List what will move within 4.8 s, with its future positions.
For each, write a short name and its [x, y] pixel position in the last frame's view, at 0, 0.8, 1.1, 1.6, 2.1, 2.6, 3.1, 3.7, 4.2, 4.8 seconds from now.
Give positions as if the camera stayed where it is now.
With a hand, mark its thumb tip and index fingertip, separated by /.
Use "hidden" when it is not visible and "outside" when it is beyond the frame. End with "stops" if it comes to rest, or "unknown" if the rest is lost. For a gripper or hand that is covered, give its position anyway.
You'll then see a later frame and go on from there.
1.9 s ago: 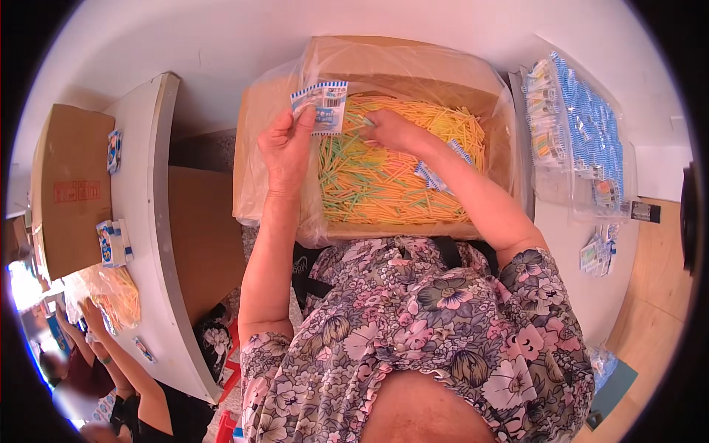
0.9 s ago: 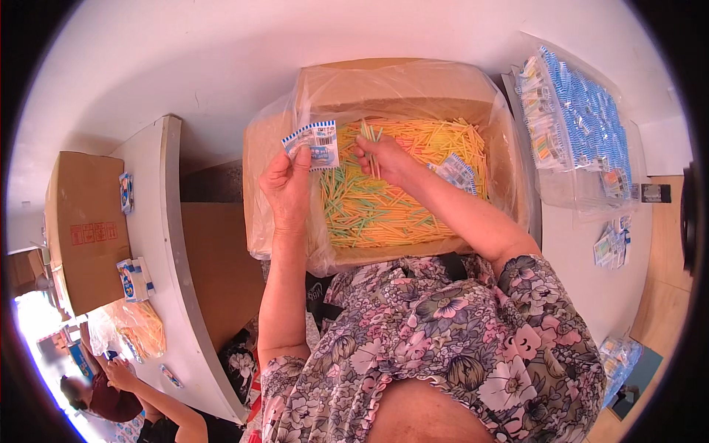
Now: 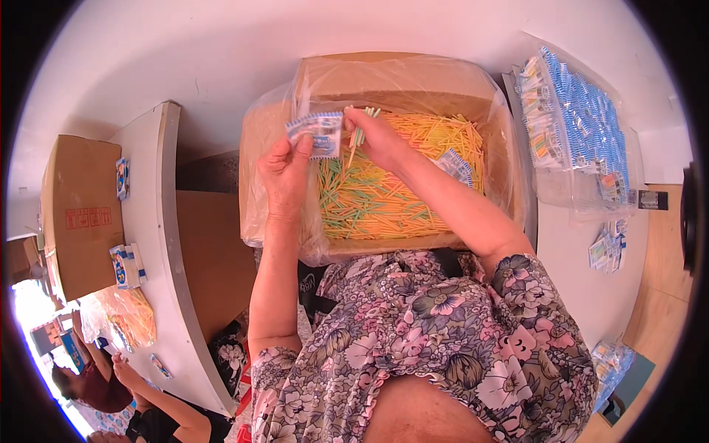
blue and white striped plastic packet: [317, 135] [412, 179] [411, 193] [406, 201] [401, 204] [403, 212] [395, 173] [397, 170] [394, 159] [400, 160]
bunch of thin colored sticks: [361, 130] [409, 157] [404, 153] [405, 157] [406, 158] [415, 172] [432, 209] [438, 185] [456, 175] [407, 166]
left hand: [309, 140]/[312, 130] [401, 187]/[402, 178] [405, 192]/[407, 185] [402, 200]/[404, 194] [399, 203]/[399, 199] [399, 210]/[401, 205] [388, 176]/[393, 172] [387, 172]/[393, 167] stops
right hand: [346, 112]/[342, 124] [386, 157]/[392, 156] [389, 142]/[399, 146] [391, 142]/[399, 147] [395, 143]/[402, 149] [395, 165]/[404, 166] [420, 213]/[428, 207] [417, 188]/[430, 187] [435, 161]/[444, 167] [394, 152]/[409, 147]

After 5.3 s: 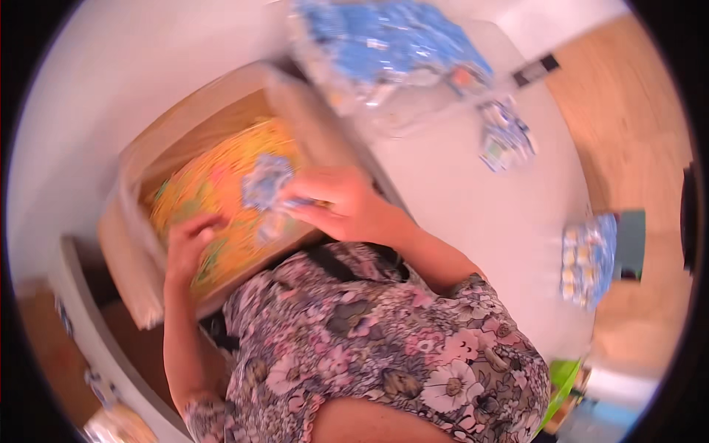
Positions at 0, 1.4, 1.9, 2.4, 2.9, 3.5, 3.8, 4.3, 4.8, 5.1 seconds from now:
blue and white striped plastic packet: [282, 215] [490, 149] stops
blue and white striped plastic packet: hidden [252, 206] [217, 239] [219, 254] [218, 255] [218, 251] [216, 251] [218, 249] [219, 247] [232, 241]
bunch of thin colored sticks: hidden hidden hidden hidden hidden hidden hidden [181, 187] [186, 203] [200, 204]
left hand: [216, 229]/[220, 220] [245, 213]/[246, 212] [209, 250]/[207, 254] [211, 260]/[207, 258] [212, 261]/[208, 259] [212, 257]/[208, 255] [210, 256]/[206, 255] [211, 254]/[206, 256] [212, 248]/[215, 245] [225, 245]/[229, 238]
right hand: [304, 204]/[295, 190] [258, 201]/[265, 190] [198, 185]/[198, 181] [158, 210]/[143, 205] [174, 212]/[160, 211] [190, 214]/[187, 214] [182, 213]/[180, 210] [165, 185]/[169, 192] [171, 185]/[173, 205] [184, 187]/[181, 212]

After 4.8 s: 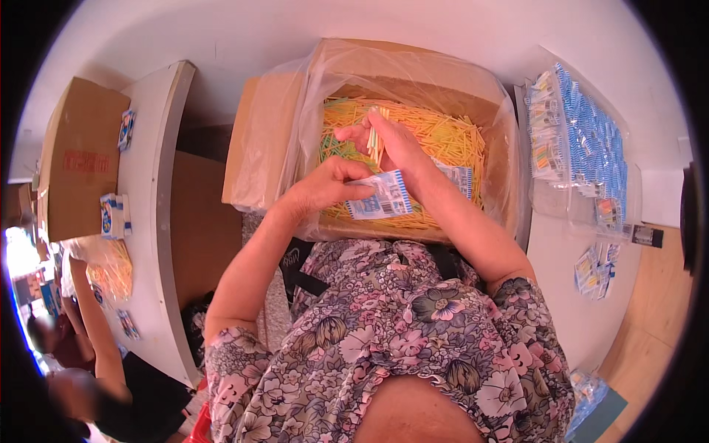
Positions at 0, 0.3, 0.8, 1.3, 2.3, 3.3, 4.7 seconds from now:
blue and white striped plastic packet: [379, 196] [404, 204] [448, 200] [441, 192] [417, 183] [436, 170] [476, 189]
bunch of thin colored sticks: [377, 136] [407, 154] [448, 152] [435, 157] hidden [455, 177] hidden
left hand: [372, 192]/[375, 191] [397, 203]/[401, 199] [437, 197]/[442, 190] [432, 190]/[434, 183] [408, 182]/[410, 183] [426, 173]/[428, 172] [462, 182]/[467, 187]
right hand: [374, 111]/[362, 128] [407, 130]/[378, 144] [436, 148]/[419, 127] [433, 141]/[416, 126] [428, 199]/[432, 195] [474, 149]/[471, 147] [499, 179]/[506, 168]

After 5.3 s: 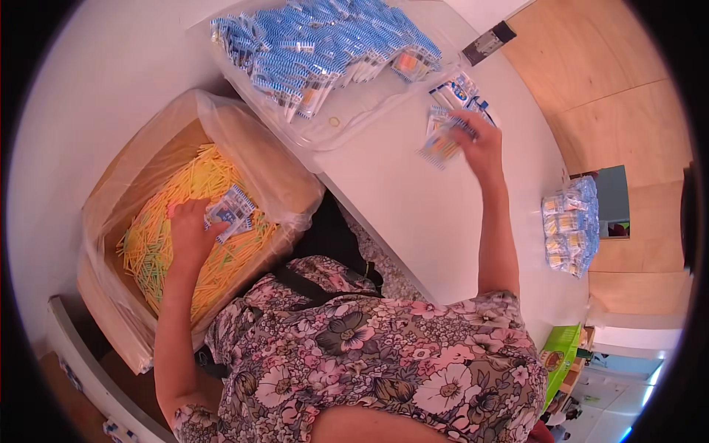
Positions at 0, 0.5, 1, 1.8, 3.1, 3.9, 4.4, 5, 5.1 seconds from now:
blue and white striped plastic packet: [229, 213] [233, 206] [237, 208] [234, 201] [196, 333] [195, 329] [181, 297] [216, 241] [226, 238]
bunch of thin colored sticks: hidden hidden hidden hidden hidden [153, 235] [142, 240] [175, 226] [186, 216]
left hand: [221, 224]/[209, 204] [231, 211]/[221, 202] [223, 199]/[222, 193] [226, 206]/[227, 205] [189, 338]/[190, 333] [190, 335]/[189, 329] [176, 305]/[178, 303] [203, 245]/[206, 238] [212, 243]/[212, 236]
right hand: [451, 135]/[448, 121] [456, 125]/[458, 110] [277, 197]/[262, 192] [246, 195]/[246, 181] [166, 300]/[156, 313] [144, 241]/[150, 246] [124, 230]/[131, 242] [165, 237]/[169, 236] [172, 237]/[179, 228]

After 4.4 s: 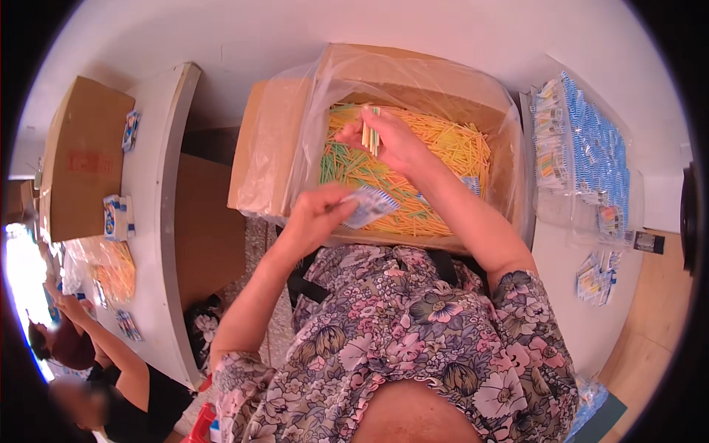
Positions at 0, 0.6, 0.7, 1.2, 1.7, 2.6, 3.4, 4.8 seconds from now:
blue and white striped plastic packet: [369, 206] [451, 204] [454, 208] [438, 179] [442, 189] [496, 262] [587, 278] [587, 278]
blue and white striped plastic packet: hidden hidden hidden hidden hidden [453, 191] [446, 189] [308, 122]
bunch of thin colored sticks: [371, 130] [440, 164] [453, 167] [466, 172] [479, 177] hidden hidden hidden
left hand: [356, 206]/[356, 205] [438, 196]/[442, 194] [441, 201]/[444, 196] [426, 182]/[432, 176] [433, 190]/[441, 184] [421, 208]/[427, 196] [435, 192]/[443, 172] [299, 129]/[308, 122]
right hand: [364, 107]/[357, 120] [428, 162]/[422, 162] [428, 167]/[432, 165] [444, 211]/[454, 208] [469, 147]/[476, 161] [513, 262]/[519, 254] [588, 275]/[595, 272] [337, 169]/[327, 167]

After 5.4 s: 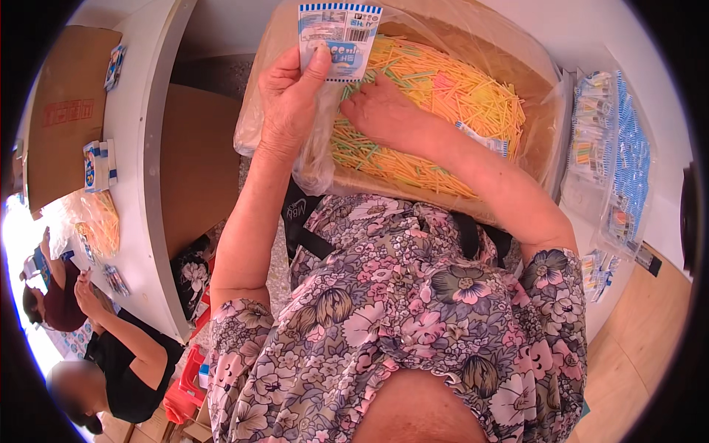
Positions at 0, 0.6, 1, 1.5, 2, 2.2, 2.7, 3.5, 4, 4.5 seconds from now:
blue and white striped plastic packet: [337, 42] [346, 40] [335, 42] [333, 42] [327, 44] [329, 47] [350, 52] [503, 165] [498, 164] [488, 159]
bunch of thin colored sticks: hidden hidden [372, 88] [386, 83] [400, 78] [404, 55] [418, 68] [513, 122] [504, 122] [524, 126]
left hand: [326, 50]/[337, 41] [333, 48]/[344, 40] [324, 49]/[336, 43] [325, 47]/[336, 40] [318, 50]/[330, 41] [320, 52]/[332, 44] [335, 56]/[345, 50] [498, 164]/[503, 162] [493, 160]/[495, 155] [486, 154]/[487, 154]
right hand: [360, 123]/[353, 114] [335, 146]/[334, 137] [373, 103]/[373, 112] [348, 121]/[350, 118] [389, 87]/[387, 95] [396, 47]/[387, 53] [411, 47]/[403, 58] [506, 120]/[493, 91] [500, 122]/[502, 110] [503, 126]/[503, 130]

